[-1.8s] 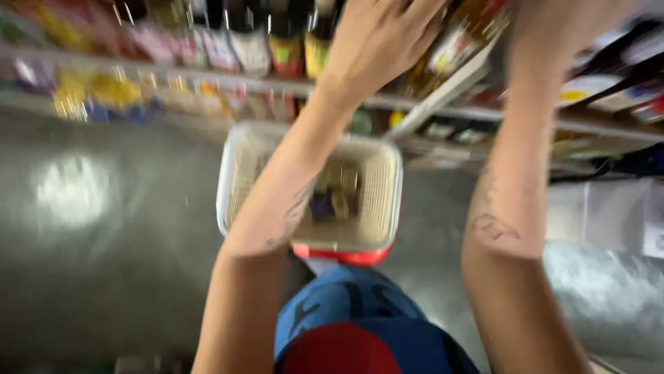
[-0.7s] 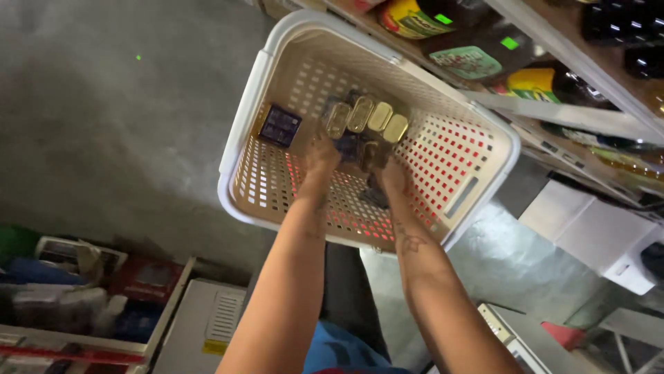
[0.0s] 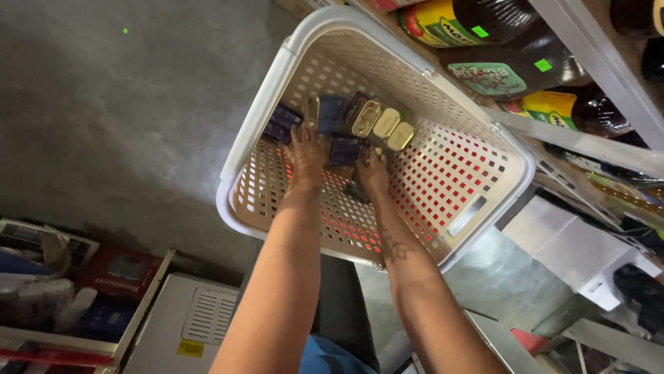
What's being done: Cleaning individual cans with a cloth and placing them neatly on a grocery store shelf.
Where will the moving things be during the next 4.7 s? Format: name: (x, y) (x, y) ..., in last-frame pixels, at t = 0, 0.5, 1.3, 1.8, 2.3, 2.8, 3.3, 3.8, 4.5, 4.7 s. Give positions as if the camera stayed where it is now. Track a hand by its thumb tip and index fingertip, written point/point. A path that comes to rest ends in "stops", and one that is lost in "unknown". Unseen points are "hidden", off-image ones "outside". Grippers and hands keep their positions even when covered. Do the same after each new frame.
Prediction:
gray cleaning cloth: (356, 189) (329, 162) (336, 195) (465, 251) outside outside outside outside outside outside
blue Founders Light can: (325, 113) (318, 118) (337, 152) (562, 350) hidden hidden outside hidden hidden outside
left hand: (319, 140)/(310, 124) (310, 117)/(298, 118) (320, 127)/(325, 115) (405, 215)/(391, 167) (610, 268)/outside outside/(545, 99) (632, 143)/(588, 132) (563, 259)/outside (580, 188)/(557, 166) (501, 141)/(489, 123)
right hand: (358, 159)/(372, 146) (321, 138)/(335, 104) (333, 150)/(352, 143) (472, 210)/(498, 168) outside outside outside outside outside outside

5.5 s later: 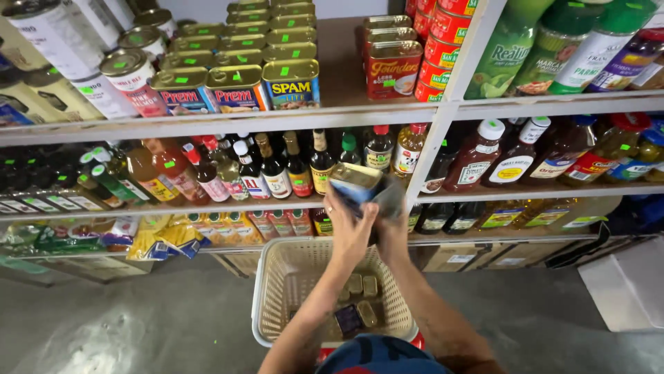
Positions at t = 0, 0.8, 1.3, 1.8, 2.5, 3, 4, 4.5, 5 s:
gray cleaning cloth: (388, 197) (370, 180) (360, 212) (369, 173) (353, 205) (366, 210) (361, 165) (391, 146) (351, 158)
blue Founders Light can: (355, 187) (353, 219) (342, 205) (347, 214) (324, 217) (337, 211) (348, 187) (356, 164) (345, 173)
left hand: (370, 198)/(330, 178) (326, 181)/(345, 200) (304, 184)/(333, 178) (365, 228)/(352, 202) (307, 204)/(327, 206) (329, 210)/(345, 211) (362, 197)/(345, 164) (336, 149)/(351, 155) (377, 189)/(354, 157)
right hand: (362, 206)/(378, 190) (373, 181)/(364, 183) (365, 192)/(370, 176) (361, 200)/(356, 196) (356, 199)/(351, 203) (352, 214)/(359, 203) (355, 180)/(362, 182) (390, 153)/(376, 157) (344, 152)/(343, 153)

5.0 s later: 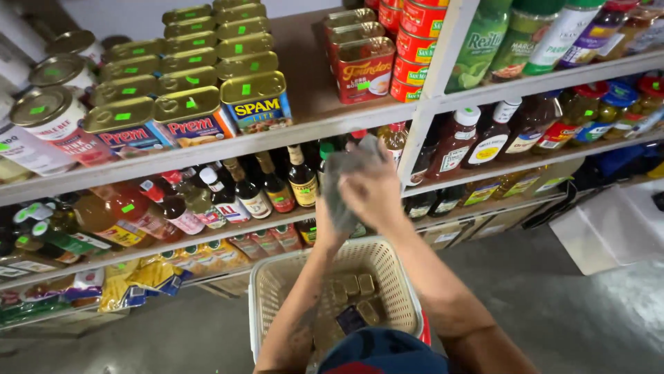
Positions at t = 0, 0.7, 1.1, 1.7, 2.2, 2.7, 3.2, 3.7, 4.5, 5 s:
gray cleaning cloth: (344, 182) (392, 167) (422, 176) (426, 80) (437, 79) (436, 81) (437, 86) (436, 88) (438, 71) (438, 73)
blue Founders Light can: (337, 192) (351, 166) (373, 164) (385, 63) (380, 73) (380, 71) (376, 73) (373, 73) (366, 74) (366, 76)
left hand: (373, 204)/(344, 173) (339, 166)/(358, 165) (388, 182)/(366, 152) (384, 82)/(354, 39) (380, 91)/(352, 63) (376, 92)/(357, 42) (374, 96)/(355, 43) (375, 96)/(332, 42) (371, 14)/(362, 11) (364, 22)/(363, 7)
right hand: (337, 177)/(335, 177) (393, 179)/(403, 146) (420, 159)/(412, 144) (388, 75)/(419, 40) (387, 85)/(413, 45) (389, 84)/(405, 52) (385, 88)/(402, 56) (386, 87)/(401, 53) (379, 86)/(377, 49) (378, 84)/(376, 50)

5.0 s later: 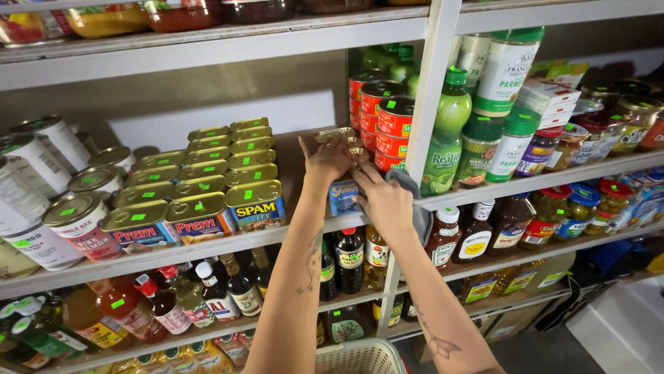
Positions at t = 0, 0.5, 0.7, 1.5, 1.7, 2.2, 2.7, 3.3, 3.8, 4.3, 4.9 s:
gray cleaning cloth: (409, 192) (400, 193) (397, 190) (401, 190) (401, 191) (399, 190) (400, 192) (400, 191) (399, 192) (388, 146) (390, 152)
blue Founders Light can: (348, 194) (347, 190) (349, 187) (351, 181) (352, 183) stops
left hand: (345, 150)/(345, 137) (327, 169)/(318, 167) (331, 167)/(321, 167) (354, 198)/(335, 159) (353, 198)/(329, 163) (352, 206)/(313, 163) (351, 204)/(317, 167) (353, 203)/(318, 167) (354, 188)/(320, 166) (320, 144)/(313, 152) (318, 143)/(314, 151)
right hand: (358, 201)/(354, 174) (357, 196)/(363, 168) (359, 195)/(363, 171) (362, 193)/(371, 169) (361, 194)/(371, 171) (358, 195)/(374, 172) (358, 195)/(373, 174) (359, 195)/(373, 174) (359, 196)/(372, 175) (345, 147)/(345, 139) (343, 140)/(346, 139)

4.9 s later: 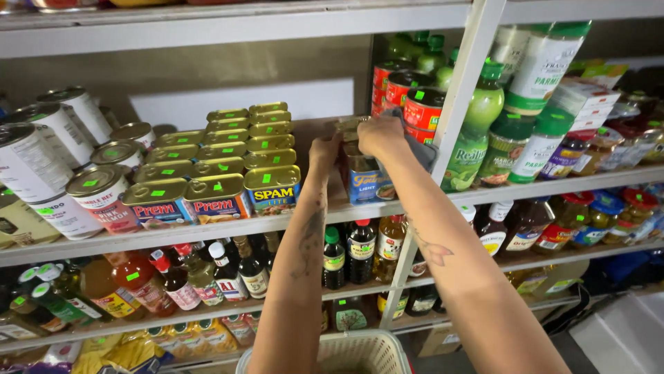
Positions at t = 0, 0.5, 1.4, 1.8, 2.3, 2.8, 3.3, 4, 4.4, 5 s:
gray cleaning cloth: (415, 151) (424, 192) outside outside outside outside (339, 352) (351, 359) (371, 307) (359, 368)
blue Founders Light can: (371, 182) (372, 178) hidden hidden hidden hidden hidden (400, 230) stops
left hand: (340, 135)/(335, 144) (367, 198)/(339, 171) outside/(343, 357) outside outside outside outside (334, 366)/(326, 348) (306, 337)/(312, 320) (288, 330)/(300, 316)
right hand: (368, 135)/(370, 134) (389, 205)/(383, 173) (349, 357)/(359, 342) outside outside outside outside/(320, 351) outside/(341, 329) (353, 317)/(356, 279) (339, 363)/(356, 320)

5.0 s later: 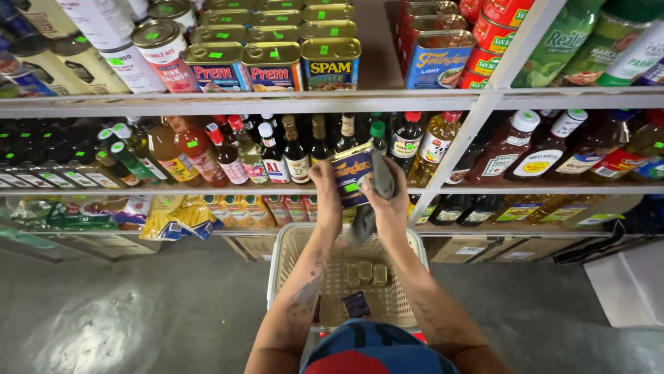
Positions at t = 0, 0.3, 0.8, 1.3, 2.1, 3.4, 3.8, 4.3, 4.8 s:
gray cleaning cloth: (376, 192) (360, 174) (369, 177) (359, 164) (370, 149) (373, 163) (405, 145) outside outside
dark purple can with gold lid: (354, 176) (345, 189) (323, 185) (337, 191) (329, 167) (346, 175) (371, 92) outside outside
left hand: (322, 159)/(332, 159) (328, 159)/(355, 157) (281, 181)/(310, 164) (351, 222)/(349, 169) (302, 163)/(335, 160) (328, 145)/(353, 151) (357, 99)/(348, 80) outside outside
right hand: (361, 186)/(378, 159) (351, 204)/(346, 178) (350, 199)/(349, 182) (366, 174)/(368, 180) (367, 175)/(354, 151) (387, 166)/(371, 154) (379, 149)/(397, 88) outside outside

